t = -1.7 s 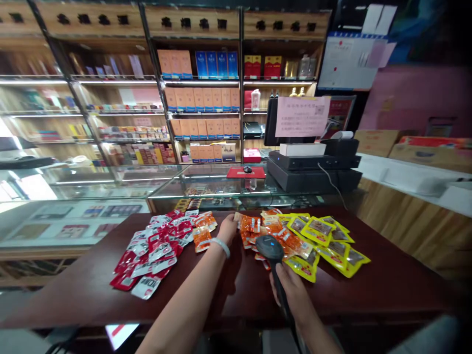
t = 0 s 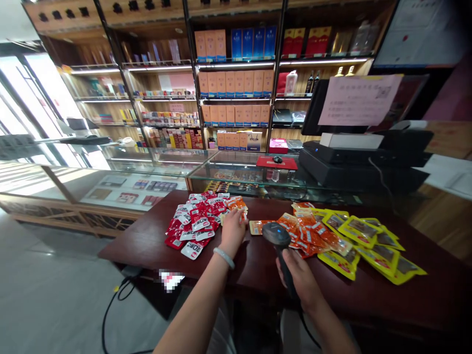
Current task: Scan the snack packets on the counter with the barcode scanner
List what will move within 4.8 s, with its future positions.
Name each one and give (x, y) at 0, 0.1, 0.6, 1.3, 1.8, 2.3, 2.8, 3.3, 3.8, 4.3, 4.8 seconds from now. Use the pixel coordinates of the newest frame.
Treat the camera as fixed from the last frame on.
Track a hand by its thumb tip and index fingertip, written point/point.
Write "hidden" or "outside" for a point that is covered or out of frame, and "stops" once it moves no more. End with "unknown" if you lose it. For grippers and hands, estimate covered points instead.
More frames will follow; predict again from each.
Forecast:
black barcode scanner: (279, 242) (285, 244) (290, 250) (270, 252) (292, 251) (304, 255) (294, 239) (276, 249) (312, 256) (309, 253) (280, 250)
orange snack packet: (257, 227) (257, 227) (263, 229) (245, 226) (241, 223) (238, 220) (238, 220) hidden hidden hidden hidden
orange snack packet: hidden hidden (286, 221) (286, 221) (286, 221) (286, 221) (263, 227) (235, 224) (234, 228) (234, 228) hidden
orange snack packet: hidden hidden hidden hidden hidden hidden hidden (293, 230) (293, 230) (279, 230) (239, 226)
left hand: (244, 220)/(243, 210) (254, 225)/(254, 214) (257, 224)/(254, 224) (234, 217)/(227, 211) (260, 228)/(254, 215) (290, 225)/(275, 219) (260, 231)/(253, 228) (235, 228)/(226, 223) (285, 233)/(278, 229) (276, 239)/(268, 231) (241, 235)/(232, 228)
right hand: (283, 249)/(280, 259) (291, 250)/(287, 261) (296, 256)/(292, 268) (276, 258)/(276, 272) (299, 259)/(295, 272) (312, 263)/(304, 271) (301, 246)/(297, 260) (283, 257)/(281, 271) (319, 265)/(311, 273) (318, 261)/(312, 274) (288, 258)/(286, 274)

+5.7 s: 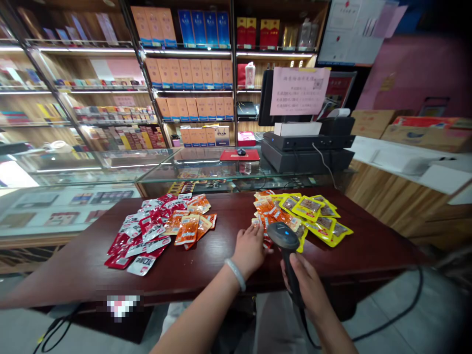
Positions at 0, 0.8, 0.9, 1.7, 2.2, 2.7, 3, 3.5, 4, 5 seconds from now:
black barcode scanner: (285, 246) (256, 255) (254, 255) (238, 252) (268, 252) (290, 254) (274, 247) (248, 246) (284, 245) (248, 242)
orange snack packet: (264, 234) (227, 247) (228, 251) (194, 224) (188, 232) (188, 232) (188, 232) hidden hidden hidden
orange snack packet: hidden hidden hidden hidden hidden (265, 222) (241, 220) (212, 215) (193, 212) (193, 212)
orange snack packet: hidden hidden hidden (258, 237) (258, 237) (258, 237) (258, 237) (258, 237) (258, 237) (223, 230)
left hand: (271, 249)/(266, 227) (225, 258)/(215, 250) (224, 260)/(215, 253) (195, 231)/(185, 223) (251, 230)/(245, 222) (255, 217)/(251, 217) (230, 216)/(225, 218) (198, 213)/(194, 216) (248, 229)/(240, 221) (224, 237)/(215, 229)
right hand: (289, 253)/(283, 259) (261, 264)/(259, 274) (259, 265)/(256, 272) (243, 261)/(241, 264) (274, 261)/(269, 263) (295, 263)/(289, 264) (280, 256)/(275, 263) (252, 254)/(252, 265) (288, 252)/(284, 261) (254, 248)/(253, 262)

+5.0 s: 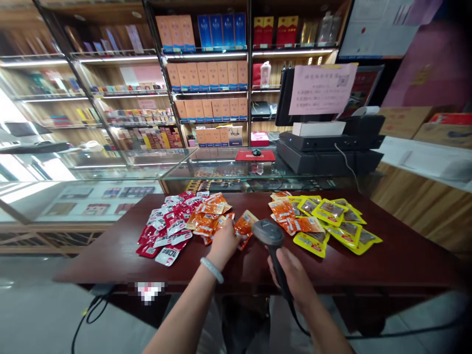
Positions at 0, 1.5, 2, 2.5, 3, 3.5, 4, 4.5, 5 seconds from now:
black barcode scanner: (270, 241) (318, 246) (274, 245) (304, 246) (304, 248) (294, 248) (270, 242) (301, 241) (309, 250)
orange snack packet: (245, 227) (224, 222) hidden hidden hidden hidden hidden hidden hidden
orange snack packet: hidden (286, 224) (221, 209) (217, 206) hidden hidden hidden hidden hidden
orange snack packet: hidden hidden (285, 212) (290, 208) (280, 224) (267, 232) (232, 219) hidden hidden
left hand: (243, 235)/(234, 226) (281, 230)/(272, 220) (226, 215)/(214, 208) (292, 222)/(290, 207) (273, 233)/(268, 226) (260, 242)/(252, 230) (231, 227)/(222, 220) (245, 224)/(236, 207) (285, 234)/(281, 221)
right hand: (278, 247)/(275, 261) (325, 257)/(314, 264) (282, 256)/(277, 266) (311, 256)/(304, 259) (311, 258)/(303, 261) (302, 257)/(295, 266) (276, 249)/(274, 262) (307, 249)/(301, 257) (316, 259)/(309, 266)

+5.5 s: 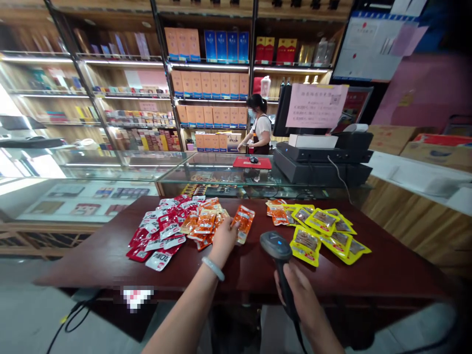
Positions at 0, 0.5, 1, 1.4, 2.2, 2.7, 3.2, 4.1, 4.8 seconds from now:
black barcode scanner: (277, 255) (241, 252) (257, 245) (289, 242) (288, 248) (285, 250) (259, 223) (294, 222) (266, 231)
orange snack packet: (243, 223) (225, 220) (206, 217) (206, 221) (206, 221) (206, 221) hidden hidden hidden
orange snack packet: (280, 216) (280, 216) (280, 216) (280, 216) (263, 231) (260, 232) (218, 209) hidden hidden
orange snack packet: hidden hidden hidden hidden (276, 202) (276, 202) (276, 202) (277, 205) (248, 203)
left hand: (238, 223)/(237, 226) (219, 221)/(220, 225) (202, 209)/(194, 204) (275, 222)/(277, 210) (261, 235)/(251, 228) (256, 239)/(248, 229) (219, 213)/(210, 207) (275, 211)/(271, 202) (244, 203)/(243, 203)
right hand: (284, 261)/(279, 273) (247, 260)/(246, 275) (262, 252)/(262, 267) (294, 249)/(289, 258) (293, 255)/(288, 265) (291, 255)/(287, 270) (266, 227)/(263, 239) (299, 226)/(294, 239) (273, 235)/(270, 249)

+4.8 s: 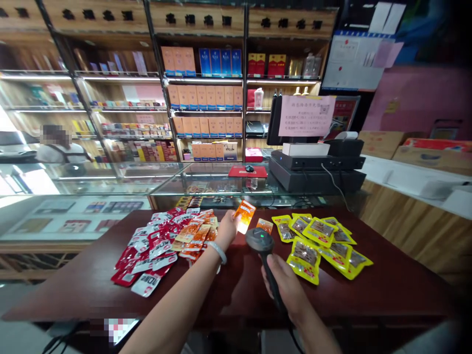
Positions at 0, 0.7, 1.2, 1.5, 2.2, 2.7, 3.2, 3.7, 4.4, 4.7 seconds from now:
black barcode scanner: (262, 249) (282, 258) (278, 250) (253, 245) (280, 258) (310, 260) (281, 257) (272, 262) (318, 281) (326, 284)
orange snack packet: (244, 215) (234, 221) (234, 221) (234, 221) (234, 221) (234, 221) (234, 221) hidden hidden hidden
orange snack packet: (264, 227) (264, 227) (256, 226) (236, 231) (218, 226) (218, 226) (218, 226) hidden hidden hidden
yellow snack packet: (284, 228) (284, 228) (284, 228) (284, 228) (284, 228) (287, 226) (258, 224) (242, 219) stops
left hand: (239, 216)/(239, 216) (268, 231)/(254, 226) (256, 234)/(247, 229) (239, 244)/(232, 237) (260, 233)/(255, 225) (281, 227)/(278, 229) (247, 225)/(247, 227) (233, 220)/(234, 219) (296, 259)/(287, 252) (296, 261)/(291, 253)
right hand: (269, 253)/(267, 268) (288, 264)/(286, 276) (284, 255)/(281, 268) (258, 249)/(258, 264) (287, 265)/(285, 279) (318, 268)/(310, 281) (289, 265)/(284, 277) (278, 271)/(274, 281) (326, 293)/(318, 294) (334, 295)/(323, 297)

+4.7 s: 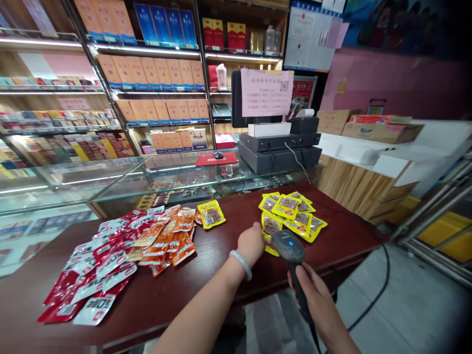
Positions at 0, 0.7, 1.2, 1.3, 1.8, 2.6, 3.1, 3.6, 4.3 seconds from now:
black barcode scanner: (290, 255) (241, 264) (240, 244) (243, 243) (269, 242) (275, 245) (234, 249) (245, 249) (300, 243)
yellow snack packet: (271, 229) (219, 233) (212, 234) (209, 228) (206, 233) stops
yellow snack packet: (268, 204) (268, 204) (268, 204) (268, 204) (268, 204) (254, 209) (214, 231) (191, 226) (201, 223)
left hand: (266, 239)/(261, 233) (214, 241)/(212, 241) (207, 240)/(204, 240) (204, 236)/(200, 233) (246, 220)/(241, 215) (246, 210)/(245, 210) (208, 236)/(209, 234) (186, 229)/(175, 220) (287, 212)/(282, 217)
right hand: (296, 264)/(289, 266) (247, 272)/(244, 279) (246, 249)/(245, 264) (250, 249)/(249, 264) (276, 249)/(270, 259) (281, 254)/(275, 267) (241, 256)/(240, 271) (252, 257)/(251, 271) (307, 251)/(299, 258)

